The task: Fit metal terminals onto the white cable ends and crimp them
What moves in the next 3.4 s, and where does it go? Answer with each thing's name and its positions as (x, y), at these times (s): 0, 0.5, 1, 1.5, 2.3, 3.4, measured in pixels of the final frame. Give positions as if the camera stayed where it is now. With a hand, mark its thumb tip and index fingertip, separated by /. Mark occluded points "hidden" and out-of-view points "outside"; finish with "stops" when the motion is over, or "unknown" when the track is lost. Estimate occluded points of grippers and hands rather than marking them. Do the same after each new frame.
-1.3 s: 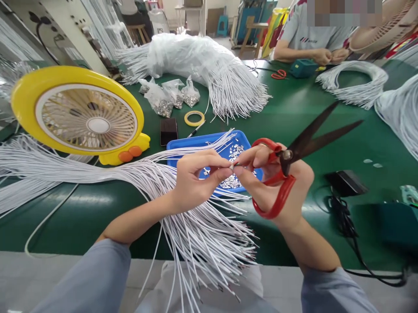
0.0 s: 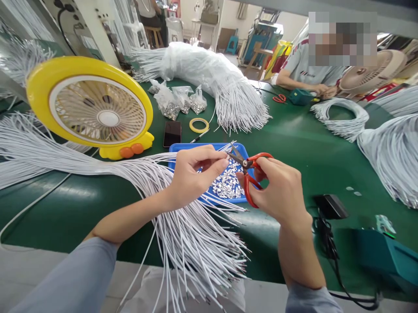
red-handled scissors: (248, 167) (247, 169) (246, 172) (245, 177) (245, 169) (240, 172)
left hand: (230, 161)/(232, 165) (228, 161)/(233, 165) (228, 162)/(231, 168) (228, 162)/(228, 169) (229, 159)/(233, 161) (225, 160)/(223, 166)
right hand: (239, 174)/(257, 180) (243, 176)/(257, 182) (239, 178)/(254, 185) (234, 182)/(250, 189) (235, 176)/(253, 179) (233, 177)/(248, 186)

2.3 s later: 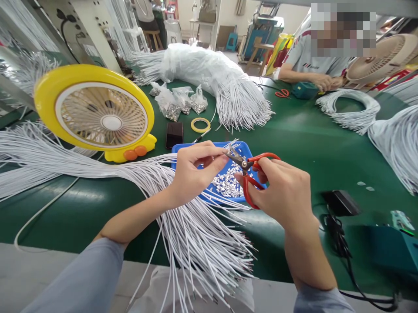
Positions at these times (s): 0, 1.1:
left hand: (230, 157)/(234, 159) (226, 159)/(224, 165)

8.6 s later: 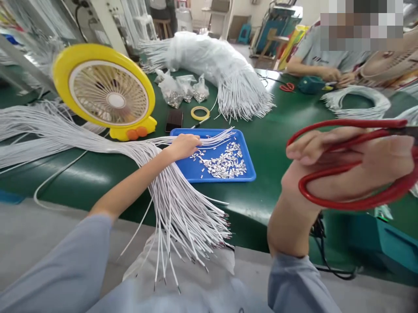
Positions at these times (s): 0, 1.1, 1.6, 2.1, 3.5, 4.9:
red-handled scissors: hidden (264, 125) (252, 130) (255, 128) (226, 139) (241, 135)
white cable: (202, 143) (217, 144) (217, 141) (216, 139) (208, 129) (215, 138)
left hand: (196, 147)/(197, 148) (220, 148)/(218, 151) (220, 144)/(215, 145) (218, 136)/(217, 147) (212, 131)/(215, 135) (219, 143)/(218, 143)

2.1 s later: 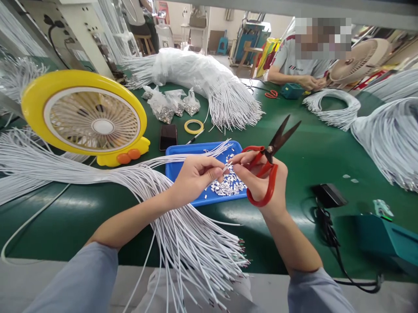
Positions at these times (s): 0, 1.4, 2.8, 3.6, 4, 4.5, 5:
red-handled scissors: (268, 156) (233, 163) (254, 163) (253, 163) (260, 160) (261, 166) (258, 185)
white cable: (226, 168) (216, 156) (224, 166) (223, 166) (226, 168) (226, 170) (222, 167)
left hand: (229, 167)/(228, 176) (220, 159)/(223, 162) (229, 171)/(227, 170) (228, 167)/(222, 168) (229, 169)/(228, 176) (228, 171)/(226, 173) (222, 173)/(224, 173)
right hand: (233, 164)/(241, 167) (226, 172)/(241, 174) (227, 167)/(234, 164) (228, 167)/(234, 168) (232, 164)/(239, 166) (229, 170)/(240, 173) (244, 181)/(248, 182)

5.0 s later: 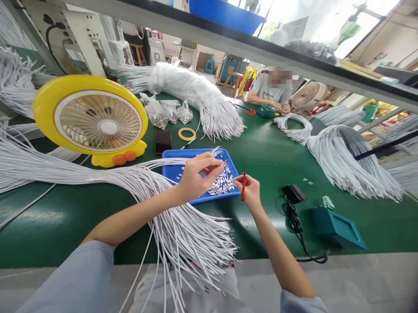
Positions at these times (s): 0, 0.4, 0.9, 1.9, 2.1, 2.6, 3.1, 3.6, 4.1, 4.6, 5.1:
red-handled scissors: (244, 183) (247, 177) (252, 180) (257, 181) (257, 181) (259, 162) (252, 163) (255, 159) (254, 164) (261, 161) (252, 166)
white cable: (223, 163) (236, 193) (239, 221) hidden hidden hidden hidden hidden hidden hidden hidden
white cable: hidden hidden hidden (218, 164) (239, 202) (227, 164) (226, 167) (224, 164) (226, 170) (227, 167) (226, 170)
left hand: (224, 167)/(225, 168) (236, 196)/(236, 196) (226, 218)/(223, 219) (214, 166)/(212, 169) (237, 204)/(236, 206) (229, 171)/(228, 170) (231, 174)/(226, 170) (228, 164)/(225, 170) (232, 169)/(225, 178) (231, 173)/(227, 172) (231, 174)/(223, 173)
right hand: (234, 180)/(236, 181) (241, 171)/(240, 175) (246, 174)/(245, 176) (251, 175)/(250, 177) (249, 173)/(248, 176) (236, 164)/(237, 165) (227, 169)/(234, 168) (234, 162)/(238, 165) (228, 169)/(237, 170) (234, 164)/(239, 167) (228, 169)/(233, 169)

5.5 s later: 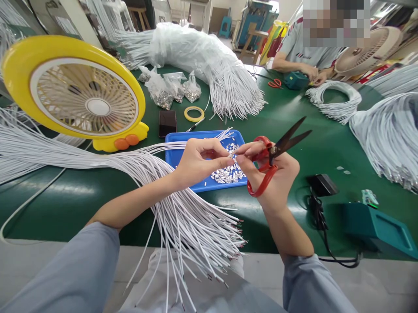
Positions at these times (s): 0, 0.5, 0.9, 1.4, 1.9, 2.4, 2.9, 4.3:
red-handled scissors: (271, 154) (270, 147) (272, 149) (241, 152) (235, 154) (235, 156) (274, 142) (272, 153)
white cable: (233, 158) (233, 159) (235, 158) (221, 141) (218, 143) (218, 143) (230, 150) (233, 159)
left hand: (242, 168)/(229, 162) (240, 161)/(233, 171) (239, 162)/(232, 160) (221, 139)/(224, 150) (226, 144)/(225, 157) (225, 146)/(223, 159) (233, 153)/(233, 159) (240, 157)/(231, 172)
right hand: (237, 156)/(243, 158) (234, 158)/(244, 156) (239, 156)/(248, 158) (227, 159)/(241, 159) (226, 161)/(237, 160) (221, 164)/(239, 166) (242, 150)/(251, 152) (238, 156)/(251, 159)

